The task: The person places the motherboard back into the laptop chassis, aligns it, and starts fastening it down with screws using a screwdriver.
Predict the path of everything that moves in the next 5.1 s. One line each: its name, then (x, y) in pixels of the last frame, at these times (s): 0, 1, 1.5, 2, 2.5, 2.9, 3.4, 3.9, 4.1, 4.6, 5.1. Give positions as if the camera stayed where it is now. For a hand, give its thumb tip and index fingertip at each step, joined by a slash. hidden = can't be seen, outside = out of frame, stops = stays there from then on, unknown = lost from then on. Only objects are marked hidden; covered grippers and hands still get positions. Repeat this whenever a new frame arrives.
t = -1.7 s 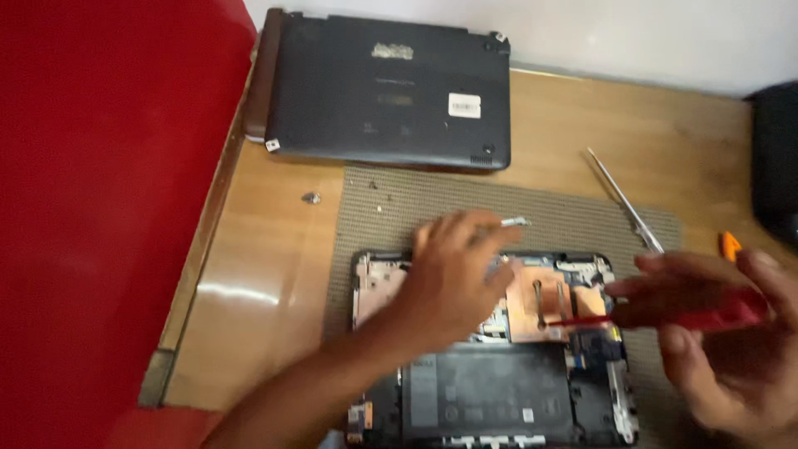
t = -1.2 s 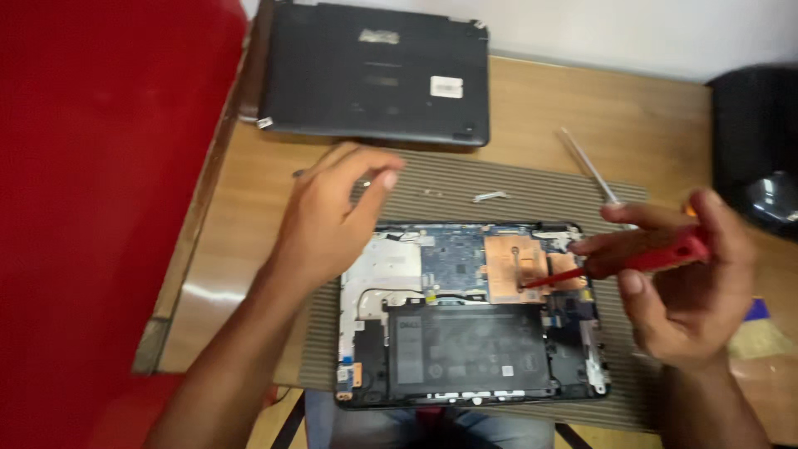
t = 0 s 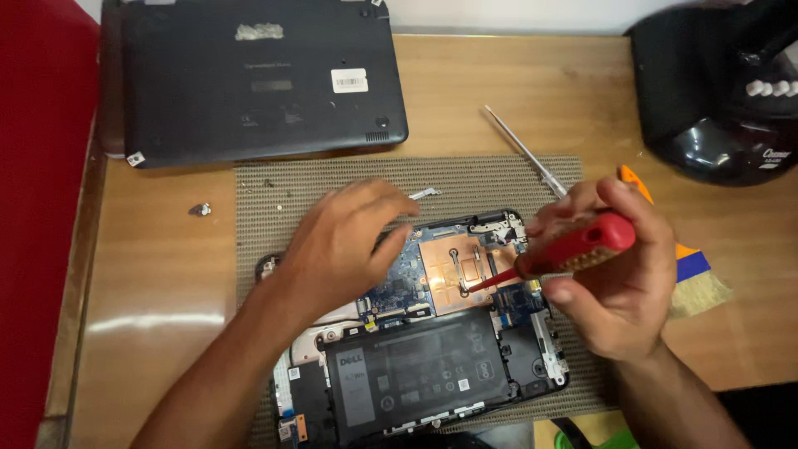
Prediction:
red screwdriver with brown grip: (559, 253) (611, 227) (599, 232) (609, 223) (614, 223) (626, 211) (630, 215) (640, 270) (653, 245) (636, 187) (650, 186)
left hand: (405, 235)/(412, 219) (447, 304)/(457, 294) (452, 310)/(452, 302) (360, 210)/(395, 198) (375, 226)/(391, 227) (414, 274)/(426, 232) (431, 302)/(438, 245) (444, 277)/(434, 254) (443, 293)/(449, 244) (514, 310)/(501, 253) (505, 290)/(506, 248)
right hand: (557, 296)/(611, 199) (617, 249)/(679, 166) (624, 248)/(615, 206) (619, 240)/(672, 169) (628, 235)/(689, 161) (639, 226)/(709, 157) (648, 231)/(713, 164) (721, 248)/(697, 233) (694, 246)/(703, 212) (653, 158)/(674, 124) (667, 156)/(691, 119)

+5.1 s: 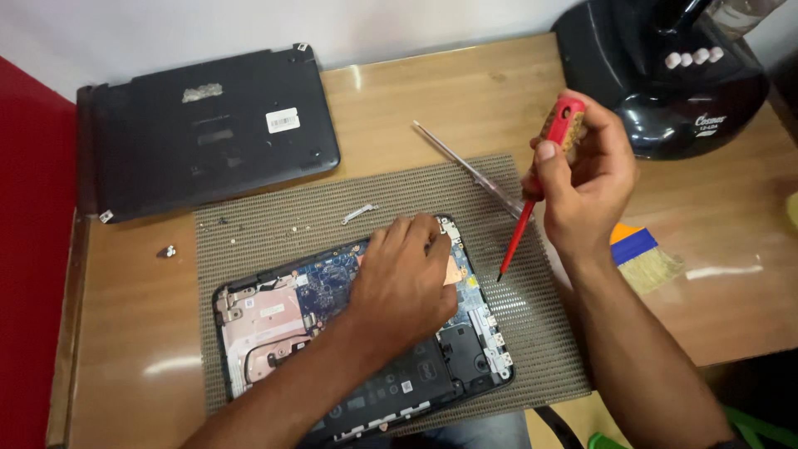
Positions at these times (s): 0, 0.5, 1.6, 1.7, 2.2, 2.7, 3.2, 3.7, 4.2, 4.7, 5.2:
red screwdriver with brown grip: (544, 175) (469, 227) (414, 256) (418, 262) (401, 249) (428, 240) (498, 174) (496, 224) (487, 233) stops
copper heat sink plate: (451, 272) (451, 272) (451, 272) (451, 272) (451, 272) (451, 272) (451, 272) (451, 272) (437, 270) (446, 273) (300, 241)
left hand: (444, 291)/(441, 251) (409, 259)/(436, 253) (415, 300)/(402, 289) (422, 298)/(398, 293) (413, 297)/(406, 288) (396, 311)/(407, 293) (308, 250)/(328, 245) (335, 259)/(339, 233) (447, 296)/(435, 251) (455, 302)/(437, 245) (328, 277)/(309, 248)
right hand: (549, 145)/(567, 107) (467, 235)/(503, 164) (407, 295)/(416, 197) (395, 301)/(407, 204) (400, 291)/(392, 220) (405, 284)/(415, 206) (463, 214)/(488, 160) (487, 245)/(504, 230) (482, 242)/(478, 199) (483, 244)/(478, 203) (471, 239)/(482, 204)

